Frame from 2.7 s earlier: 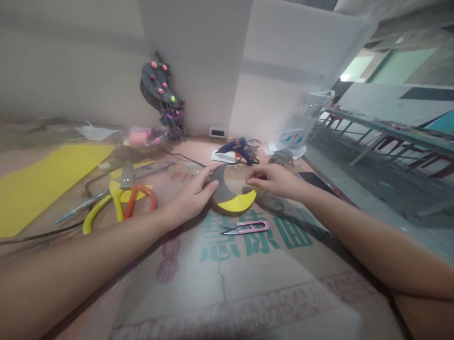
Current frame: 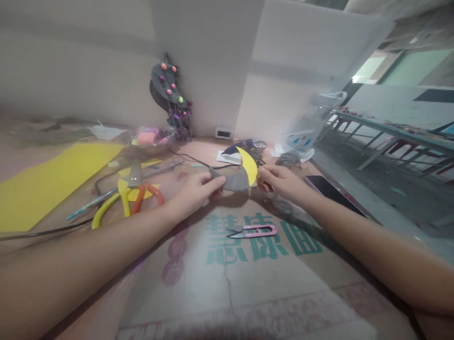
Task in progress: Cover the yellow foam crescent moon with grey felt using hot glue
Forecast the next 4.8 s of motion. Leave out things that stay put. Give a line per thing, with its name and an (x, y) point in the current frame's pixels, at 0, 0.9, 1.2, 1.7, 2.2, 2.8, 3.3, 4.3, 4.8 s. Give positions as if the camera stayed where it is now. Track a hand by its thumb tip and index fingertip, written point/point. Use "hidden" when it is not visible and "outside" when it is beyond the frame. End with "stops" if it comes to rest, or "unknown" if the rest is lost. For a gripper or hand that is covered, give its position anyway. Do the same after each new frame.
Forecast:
yellow foam crescent partly wrapped in grey: (243, 176) (245, 163) (239, 163) (239, 165) (237, 163) (237, 165) (238, 168) (238, 168) (245, 162)
pink thread snips: (255, 231) (249, 198) (252, 190) (249, 192) (247, 191) (248, 190) (247, 191) (247, 193) (249, 214)
left hand: (227, 179)/(219, 195) (229, 178)/(223, 187) (232, 182)/(226, 189) (232, 183)/(226, 193) (231, 180)/(227, 188) (230, 179)/(227, 189) (232, 180)/(226, 191) (231, 182)/(226, 192) (231, 185)/(229, 187)
right hand: (257, 174)/(263, 187) (245, 204)/(239, 194) (250, 194)/(249, 190) (247, 197)/(248, 192) (248, 195)/(242, 191) (250, 194)/(248, 191) (250, 193)/(250, 193) (249, 197)/(242, 190) (258, 188)/(259, 185)

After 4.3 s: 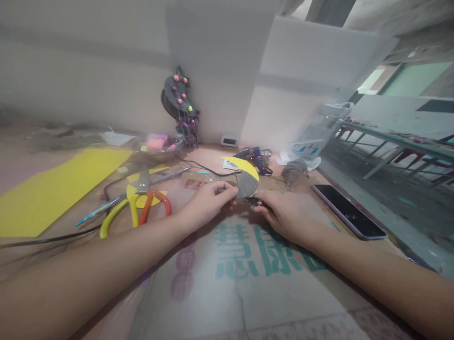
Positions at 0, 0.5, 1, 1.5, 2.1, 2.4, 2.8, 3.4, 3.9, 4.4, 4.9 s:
yellow foam crescent partly wrapped in grey: (248, 177) (254, 170) (252, 200) (248, 209) (240, 212) (237, 211) (231, 205) (234, 202) (243, 208) (240, 198) (240, 199)
pink thread snips: (257, 202) (258, 225) stops
grey yarn strand: hidden hidden hidden hidden (257, 203) (253, 201) (256, 206) (254, 215) (254, 206) (273, 214) (273, 214)
left hand: (240, 190)/(235, 201) (241, 194)/(237, 195) (241, 188)/(240, 184) (244, 187)/(238, 198) (243, 193)/(241, 200) (245, 194)/(243, 196) (233, 182)/(231, 194) (234, 180)/(233, 190) (243, 191)/(241, 201) (233, 183)/(228, 200) (232, 182)/(226, 199)
right hand: (258, 206)/(250, 198) (268, 197)/(268, 194) (268, 206)/(265, 207) (259, 215)/(257, 219) (260, 199)/(253, 175) (254, 201)/(247, 199) (271, 204)/(267, 217) (263, 196)/(255, 199) (249, 204)/(253, 216) (262, 169)/(260, 161) (252, 166)/(253, 164)

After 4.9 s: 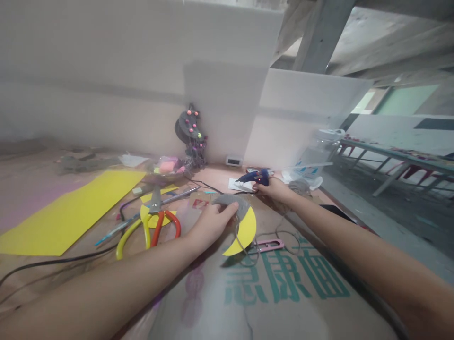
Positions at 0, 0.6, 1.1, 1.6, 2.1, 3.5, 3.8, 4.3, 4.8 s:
blue hot glue gun: (256, 178) (292, 219) (282, 228) (278, 231) (278, 230) (280, 228) (281, 228) (281, 228) (283, 224)
right hand: (256, 186)/(256, 184) (282, 224)/(277, 228) (273, 239)/(277, 244) (271, 242)/(278, 242) (271, 240)/(276, 240) (273, 237)/(275, 237) (273, 236)/(275, 236) (273, 236)/(270, 233) (275, 230)/(273, 231)

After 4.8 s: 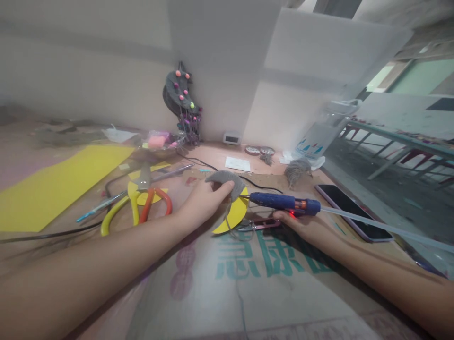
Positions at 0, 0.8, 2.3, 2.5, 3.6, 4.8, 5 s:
yellow foam crescent partly wrapped in grey: (238, 197) (237, 199) (238, 200) (238, 200) (235, 190) (241, 204) (243, 206)
blue hot glue gun: (284, 202) (287, 197) (266, 144) (256, 151) (257, 156) stops
grey yarn strand: hidden (267, 211) (267, 211) (267, 211) (238, 226) (253, 199) (255, 196)
left hand: (233, 183)/(231, 194) (234, 183)/(233, 193) (234, 183)/(236, 191) (234, 184)/(235, 193) (227, 175)/(226, 189) (236, 187)/(236, 195) (237, 188)/(239, 194)
right hand: (272, 209)/(270, 210) (274, 204)/(276, 209) (260, 154)/(263, 154) (254, 160)/(258, 159) (236, 235)/(244, 227) (259, 195)/(258, 201) (257, 190)/(258, 196)

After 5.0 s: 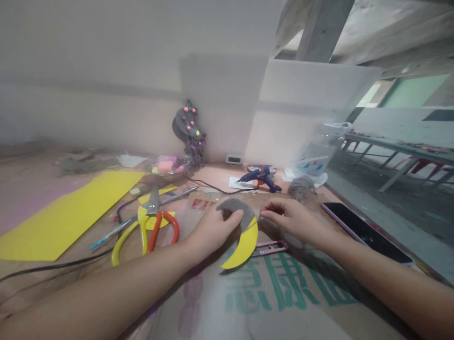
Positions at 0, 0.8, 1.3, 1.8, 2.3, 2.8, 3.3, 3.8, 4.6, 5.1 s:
yellow foam crescent partly wrapped in grey: (248, 229) (246, 226) (245, 227) (248, 232) (249, 233) (255, 222) (255, 220) (252, 222) (244, 229) (245, 229)
grey yarn strand: (259, 216) (263, 208) (256, 218) (256, 219) (257, 219) (263, 211) (263, 210) (260, 214) stops
left hand: (241, 210)/(243, 216) (243, 208)/(243, 217) (242, 210)/(243, 216) (243, 213)/(246, 218) (248, 218)/(247, 224) (250, 236)/(248, 235) (253, 227)/(249, 234) (252, 226)/(241, 235) (245, 212)/(234, 227) (247, 212)/(237, 229)
right hand: (261, 211)/(262, 217) (265, 202)/(260, 195) (253, 220)/(250, 211) (258, 217)/(256, 218) (256, 218)/(258, 226) (262, 208)/(265, 217) (261, 208)/(267, 219) (259, 213)/(263, 222) (256, 219)/(259, 223) (256, 215)/(260, 221)

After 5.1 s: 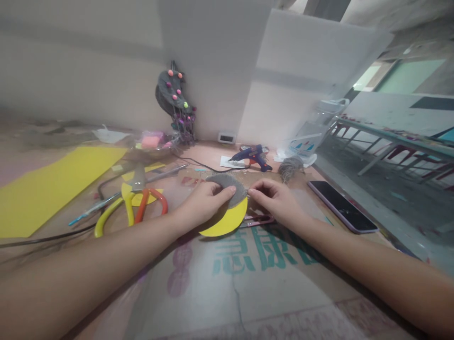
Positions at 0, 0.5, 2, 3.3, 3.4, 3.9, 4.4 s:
yellow foam crescent partly wrapped in grey: (235, 204) (232, 196) (243, 198) (242, 191) stops
grey yarn strand: (248, 192) (244, 200) hidden hidden hidden hidden hidden
left hand: (238, 188)/(227, 204) (232, 179)/(225, 195) (242, 192)/(241, 196) (243, 190)/(237, 201) (242, 192)/(235, 202) (242, 191)/(235, 204) (240, 187)/(235, 203)
right hand: (247, 191)/(250, 197) (243, 197)/(243, 208) (239, 199)/(240, 204) (241, 196)/(240, 202) (241, 196)/(240, 202) (242, 194)/(242, 201) (242, 193)/(244, 202)

